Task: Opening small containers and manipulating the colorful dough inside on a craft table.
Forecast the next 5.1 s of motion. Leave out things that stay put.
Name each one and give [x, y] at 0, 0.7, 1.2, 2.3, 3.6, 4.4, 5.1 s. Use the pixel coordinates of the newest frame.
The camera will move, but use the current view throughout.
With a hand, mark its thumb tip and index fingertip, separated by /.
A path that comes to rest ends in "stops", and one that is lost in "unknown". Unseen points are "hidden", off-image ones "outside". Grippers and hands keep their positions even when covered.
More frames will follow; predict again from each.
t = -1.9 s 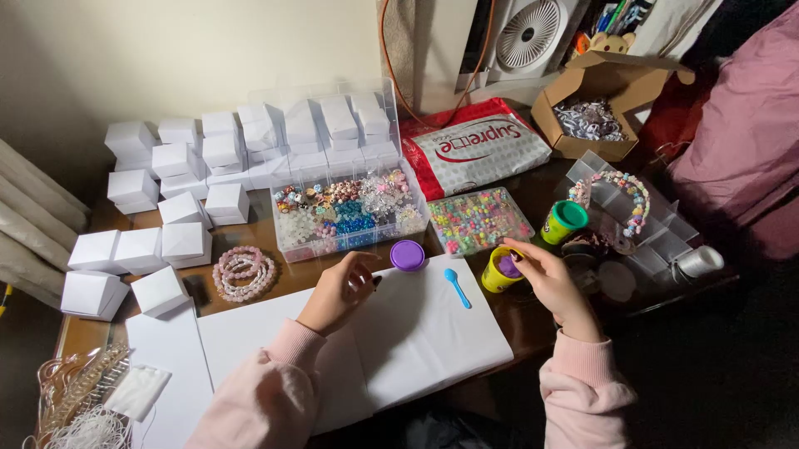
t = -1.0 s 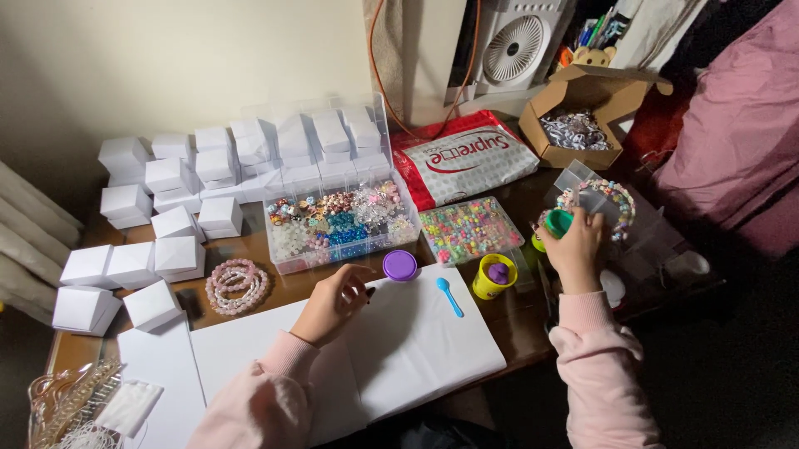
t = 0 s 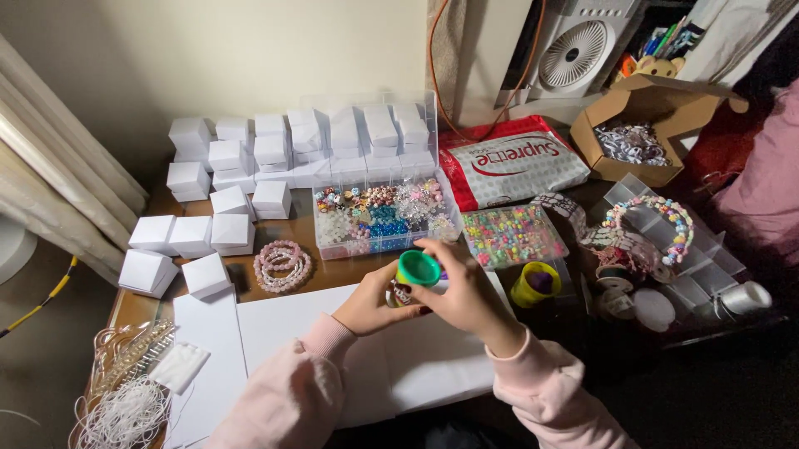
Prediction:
yellow dough tub with green lid: [416, 274] [393, 265] [395, 268] stops
left hand: [426, 311]/[421, 270] [410, 287]/[394, 268] [416, 290]/[401, 276] [415, 298]/[401, 285] [415, 299]/[399, 290] [413, 288]/[401, 285] [415, 292]/[404, 284]
right hand: [412, 290]/[418, 246] [413, 262]/[397, 246] [418, 265]/[403, 254] [410, 269]/[397, 254] [417, 267]/[398, 258] [416, 263]/[396, 248] [418, 258]/[400, 252]

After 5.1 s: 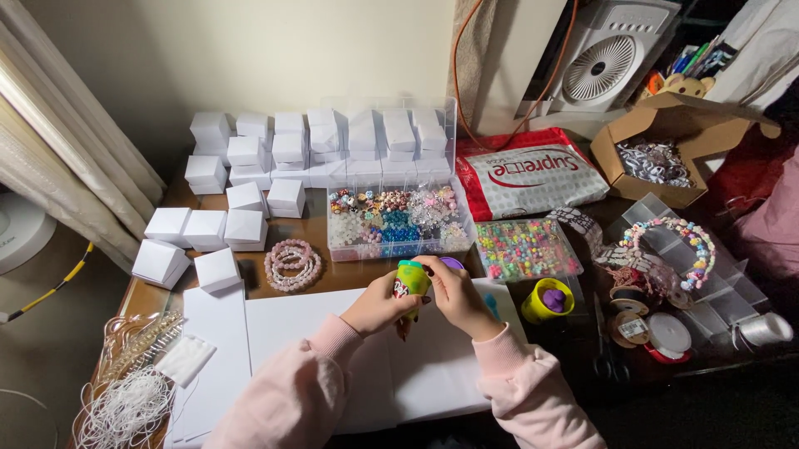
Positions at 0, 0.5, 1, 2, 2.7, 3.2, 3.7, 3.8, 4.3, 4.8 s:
left hand: [424, 301]/[413, 292] [423, 307]/[414, 291] [412, 292]/[413, 269] [419, 290]/[416, 275] [421, 306]/[416, 294] [423, 303]/[420, 291] [424, 304]/[421, 291] [424, 305]/[422, 291] [427, 305]/[416, 285] [431, 314]/[422, 299]
right hand: [429, 268]/[412, 261] [424, 270]/[411, 260] [424, 272]/[408, 251] [427, 274]/[412, 254] [431, 271]/[414, 257] [434, 267]/[416, 255] [434, 266]/[416, 256] [435, 266]/[418, 259] [423, 273]/[409, 253] [420, 290]/[410, 265]

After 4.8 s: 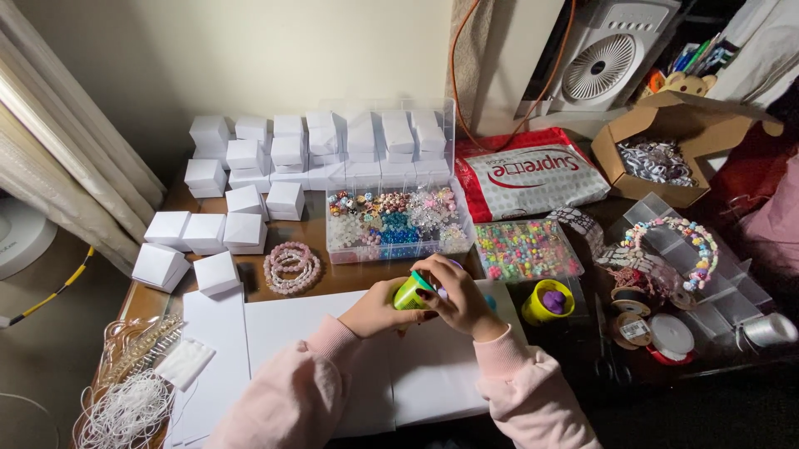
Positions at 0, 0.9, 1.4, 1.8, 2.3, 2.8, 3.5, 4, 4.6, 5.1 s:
yellow dough tub with green lid: [413, 293] [418, 304] [418, 304] [419, 300] [420, 306] [419, 292] [405, 280] [411, 281] [405, 277] [406, 276]
left hand: [431, 317]/[422, 302] [430, 336]/[428, 316] [426, 335]/[429, 316] [427, 329]/[423, 314] [428, 336]/[427, 314] [430, 319]/[418, 281] [408, 273]/[407, 284] [427, 294]/[423, 288] [415, 285]/[411, 268] [419, 297]/[403, 262]
right hand: [419, 293]/[410, 267] [424, 299]/[413, 286] [424, 300]/[412, 287] [416, 319]/[412, 279] [423, 304]/[411, 288] [422, 282]/[423, 277] [429, 273]/[414, 257] [435, 267]/[422, 265] [425, 274]/[422, 260] [428, 270]/[414, 254]

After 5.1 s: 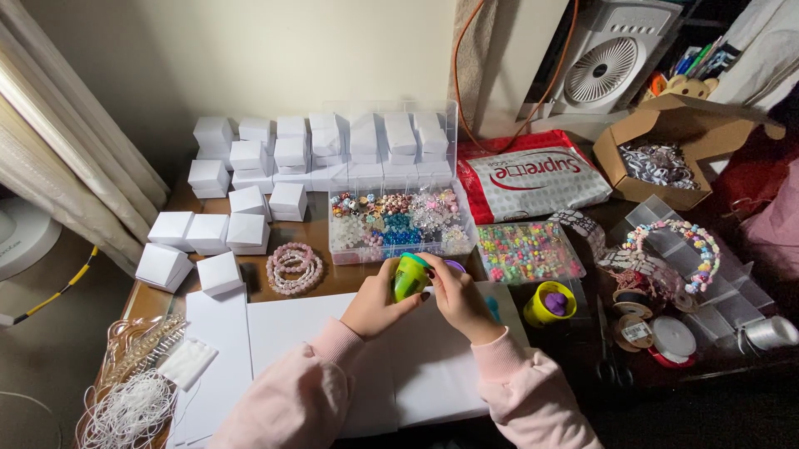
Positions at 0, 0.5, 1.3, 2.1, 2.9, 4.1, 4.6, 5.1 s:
yellow dough tub with green lid: [408, 276] [414, 275] [413, 276] [421, 285] [424, 291] [412, 275] stops
left hand: [422, 298]/[405, 262] [426, 296]/[407, 259] [430, 298]/[415, 264] [435, 309]/[429, 285] [436, 313]/[438, 294] [424, 291]/[416, 258] [429, 292]/[417, 257] [420, 286]/[418, 260]
right hand: [431, 270]/[417, 254] [439, 268]/[423, 256] [435, 264]/[424, 254] [433, 278]/[427, 267] [437, 277]/[430, 271] [441, 267]/[426, 254] [444, 268]/[431, 257] [437, 267]/[425, 251]

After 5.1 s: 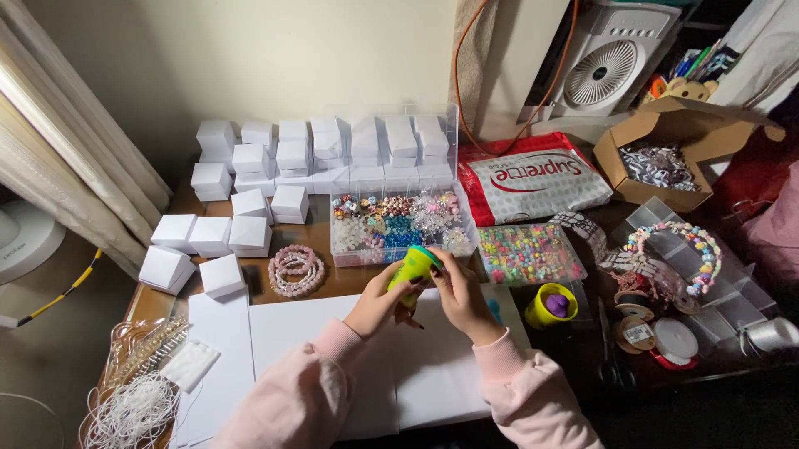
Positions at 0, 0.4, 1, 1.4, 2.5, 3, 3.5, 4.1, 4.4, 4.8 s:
yellow dough tub with green lid: [412, 272] [414, 274] [410, 277] [418, 285] [424, 290] [427, 293] [425, 290] [409, 269] stops
left hand: [421, 287]/[418, 262] [412, 282]/[415, 262] [430, 299]/[418, 267] [434, 309]/[423, 275] [436, 315]/[428, 278] [435, 318]/[433, 287] [428, 315]/[422, 277] [412, 296]/[401, 253] stops
right hand: [437, 268]/[426, 252] [437, 266]/[422, 258] [429, 271]/[420, 247] [428, 273]/[417, 257] [436, 277]/[429, 266] [440, 282]/[430, 278] [452, 265]/[425, 268] [435, 269]/[425, 259] stops

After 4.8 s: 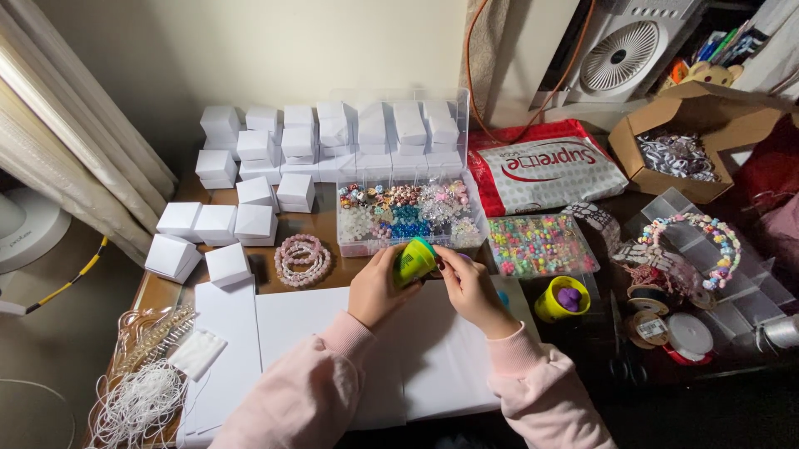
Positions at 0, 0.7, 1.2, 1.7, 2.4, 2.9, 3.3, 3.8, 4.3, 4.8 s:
left hand: [420, 288]/[407, 245] [418, 290]/[417, 246] [411, 283]/[410, 242] [407, 282]/[412, 241] stops
right hand: [443, 262]/[432, 248] [451, 256]/[439, 235] [448, 264]/[431, 240] [446, 268]/[432, 247] [440, 272]/[433, 248] [443, 267]/[437, 246] [448, 264]/[440, 247] [449, 262]/[443, 245] [452, 264]/[451, 237] [452, 263]/[459, 236]

